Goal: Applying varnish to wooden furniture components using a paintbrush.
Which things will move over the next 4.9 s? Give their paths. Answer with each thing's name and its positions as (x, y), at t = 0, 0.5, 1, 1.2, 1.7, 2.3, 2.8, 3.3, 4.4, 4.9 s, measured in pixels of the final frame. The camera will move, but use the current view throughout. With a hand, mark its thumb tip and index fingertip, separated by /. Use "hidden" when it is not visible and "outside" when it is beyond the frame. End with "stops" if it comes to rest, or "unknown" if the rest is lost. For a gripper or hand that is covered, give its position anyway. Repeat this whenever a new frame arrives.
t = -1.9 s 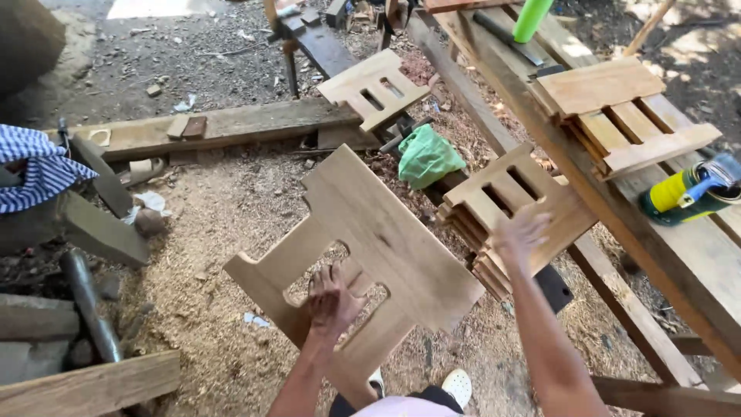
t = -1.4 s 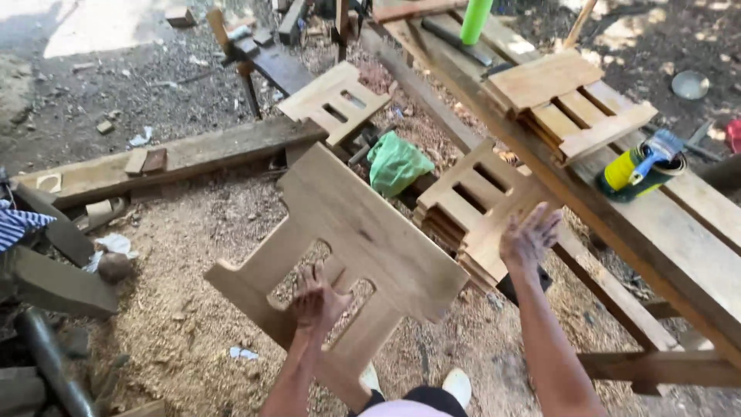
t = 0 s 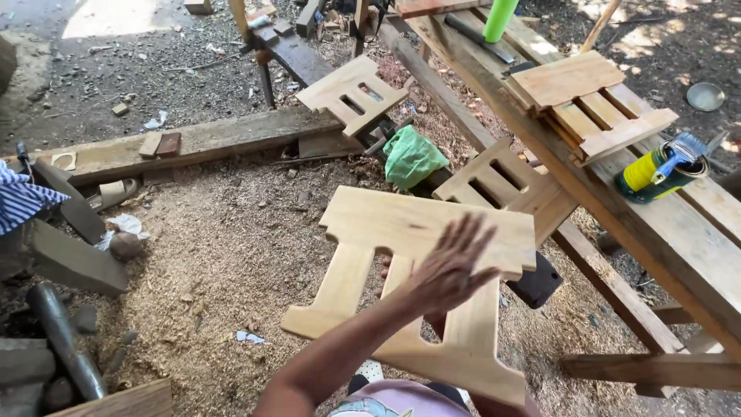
large slotted wooden panel: hidden hidden (439, 264) (435, 263) (437, 225) (463, 206) (460, 208) (440, 243) (677, 368) outside
left hand: (489, 265)/(482, 223) (367, 196)/(365, 188) (384, 183)/(386, 176) (383, 190)/(380, 177) (511, 292)/(522, 246) (351, 188)/(316, 153) (360, 211)/(335, 176) (352, 237)/(351, 212) (538, 277)/(536, 269) (671, 343)/(681, 284)

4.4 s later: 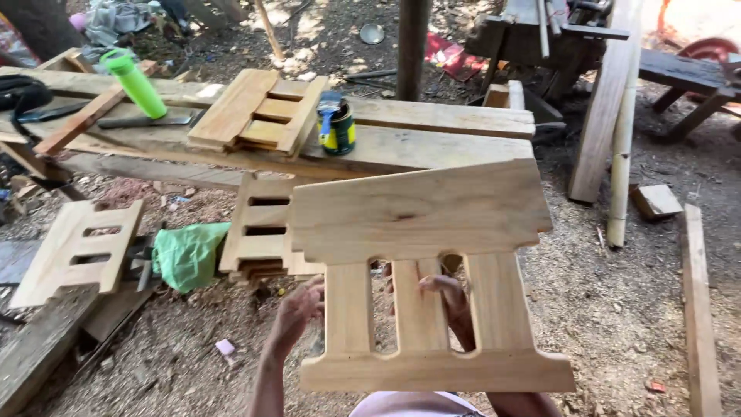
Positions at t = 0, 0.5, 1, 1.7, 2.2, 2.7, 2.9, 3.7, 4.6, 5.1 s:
large slotted wooden panel: (426, 269) (514, 209) (538, 136) (528, 83) (500, 64) (503, 68) (503, 76) (496, 82) (490, 115) (487, 116)
blue paintbrush with yellow handle tip: (328, 117) (328, 117) (328, 117) (328, 117) (328, 117) (328, 117) (328, 117) (325, 92) (305, 105) (306, 109)
left hand: (316, 292)/(323, 278) (412, 255)/(367, 225) (501, 227)/(495, 175) (573, 57)/(551, 57) (502, 14)/(492, 35) (503, 19)/(495, 38) (503, 16)/(494, 33) (340, 74)/(342, 56) (311, 97)/(310, 88) (310, 73)/(304, 84)
right hand: (425, 289)/(396, 275) (519, 208)/(481, 200) (515, 130)/(481, 140) (463, 55)/(448, 83) (509, 45)/(503, 63) (517, 42)/(507, 35) (520, 46)/(501, 25) (500, 58)/(511, 55) (506, 61)/(511, 78) (502, 66)/(511, 77)

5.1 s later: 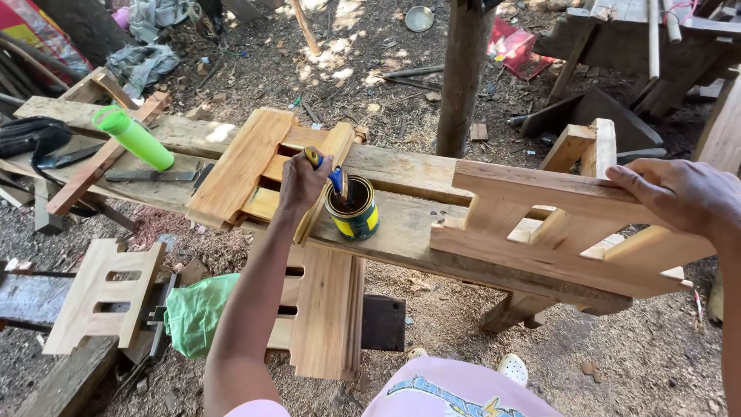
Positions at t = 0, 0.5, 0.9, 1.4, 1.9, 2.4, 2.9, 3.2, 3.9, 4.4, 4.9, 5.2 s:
large slotted wooden panel: (575, 234) (566, 227) (566, 229) (569, 230) (570, 228) (567, 228) (567, 227) (568, 220) (584, 215) (572, 221) (593, 222) (592, 224)
blue paintbrush with yellow handle tip: (331, 174) (344, 188) (334, 174) (328, 173) (330, 172) (332, 173) (320, 172) (308, 187) (413, 219) (411, 220) (421, 227) (421, 218)
left hand: (331, 156)/(323, 166) (348, 173)/(339, 178) (335, 155)/(326, 165) (333, 154)/(321, 163) (337, 154)/(325, 159) (341, 154)/(329, 159) (321, 156)/(316, 164) (284, 178)/(289, 187) (398, 215)/(401, 221) (401, 220)/(400, 221) (408, 229)/(410, 229) (401, 218)/(407, 222)
right hand: (613, 174)/(622, 179) (608, 179)/(620, 181) (607, 178)/(618, 180) (609, 179)/(624, 178) (608, 176)/(624, 174) (606, 177)/(625, 175) (609, 174)/(623, 171) (603, 173)/(618, 170) (606, 165)/(616, 163) (620, 174)/(624, 182) (654, 172)/(646, 187) (654, 178)/(645, 185)

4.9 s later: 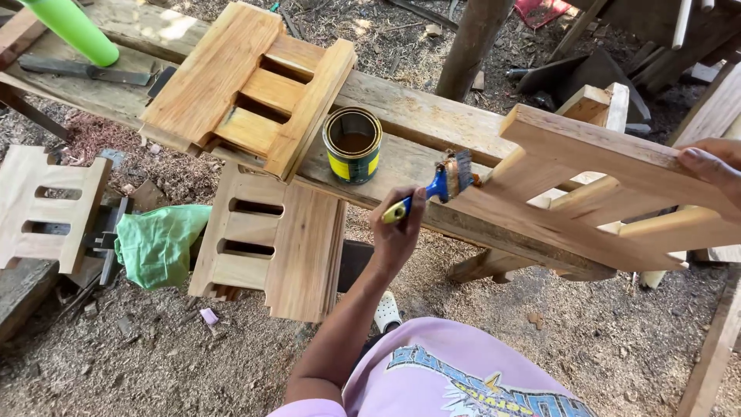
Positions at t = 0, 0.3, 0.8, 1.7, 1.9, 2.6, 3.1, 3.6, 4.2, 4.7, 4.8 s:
large slotted wooden panel: (602, 197) (600, 199) (601, 199) (604, 193) (600, 190) (592, 174) (614, 172) (620, 176) (645, 178) (653, 184) (655, 183)
blue paintbrush with yellow handle tip: (434, 189) (433, 178) (436, 181) (452, 197) (437, 176) (441, 183) (451, 185) (456, 193) (579, 219) (609, 221) (598, 217)
left hand: (422, 192)/(423, 192) (413, 178)/(418, 182) (411, 177)/(415, 181) (430, 202)/(436, 205) (411, 186)/(417, 190) (422, 199)/(427, 201) (432, 196)/(436, 198) (444, 205)/(448, 207) (575, 242)/(578, 237) (608, 243)/(624, 242) (597, 242)/(612, 239)
right hand: (684, 154)/(664, 167) (680, 159)/(663, 165) (681, 158)/(660, 165) (681, 150)/(664, 164) (679, 144)/(666, 167) (653, 120)/(651, 126) (665, 118)/(660, 118) (664, 112)/(653, 124) (673, 110)/(688, 144) (680, 112)/(691, 150) (682, 115)/(687, 147)

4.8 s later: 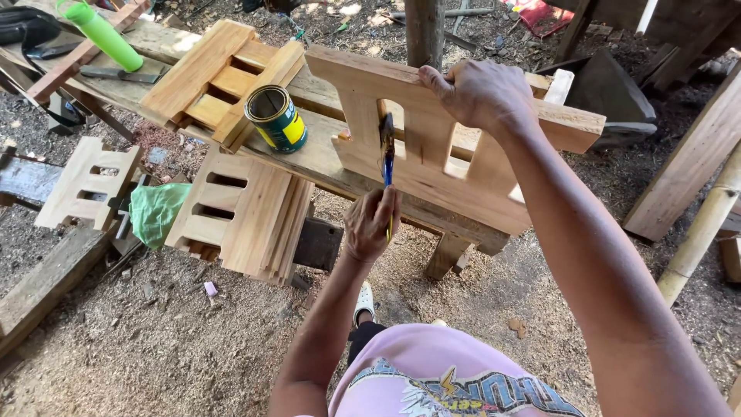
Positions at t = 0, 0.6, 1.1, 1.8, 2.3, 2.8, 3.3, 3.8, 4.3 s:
large slotted wooden panel: (428, 139) (430, 138) (428, 137) (425, 143) (424, 147) (423, 152) (432, 153) (439, 153) (444, 154)
blue paintbrush with yellow handle tip: (388, 169) (390, 149) (386, 138) (358, 145) (372, 164) (375, 168) (358, 160) (356, 184) (354, 176)
left hand: (400, 196)/(392, 186) (393, 155)/(386, 156) (395, 140)/(389, 138) (352, 144)/(354, 148) (373, 182)/(372, 174) (373, 183)/(372, 176) (348, 168)/(351, 163) (353, 205)/(350, 195) (351, 193)/(347, 187)
right hand: (419, 74)/(459, 108) (421, 76)/(455, 108) (421, 76)/(461, 111) (427, 87)/(459, 104) (438, 97)/(468, 105) (437, 101)/(467, 112) (438, 103)/(469, 105) (454, 105)/(482, 109) (465, 104)/(490, 108)

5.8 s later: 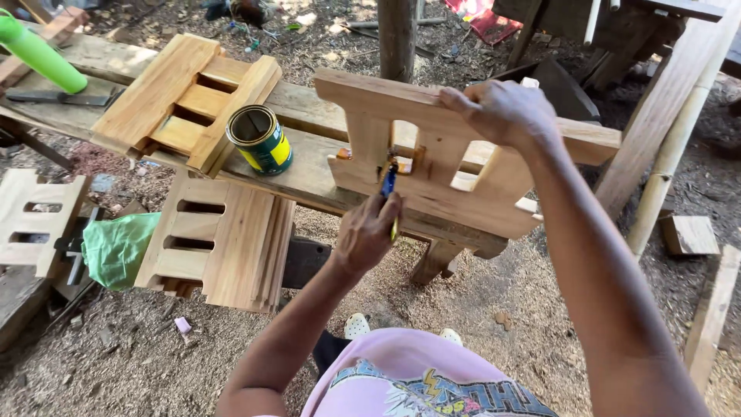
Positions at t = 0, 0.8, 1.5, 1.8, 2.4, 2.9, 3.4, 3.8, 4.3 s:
large slotted wooden panel: (442, 153) (456, 156) (454, 162) (457, 156) (471, 156) (477, 185) (527, 210) (527, 187) (501, 178)
blue paintbrush with yellow handle tip: (390, 183) (408, 191) (428, 175) (413, 192) (166, 209) (281, 153) (326, 146) (312, 163) (327, 188)
left hand: (401, 211)/(398, 200) (413, 217)/(415, 207) (441, 195)/(436, 188) (421, 212)/(413, 209) (140, 220)/(145, 224) (267, 152)/(273, 157) (301, 138)/(309, 143) (304, 177)/(305, 178) (317, 200)/(319, 198)
right hand: (442, 96)/(473, 127) (444, 94)/(471, 123) (449, 97)/(459, 112) (458, 97)/(464, 114) (495, 108)/(501, 113) (538, 147)/(531, 165) (591, 176)/(587, 193) (583, 149)/(584, 164) (557, 136)/(552, 157)

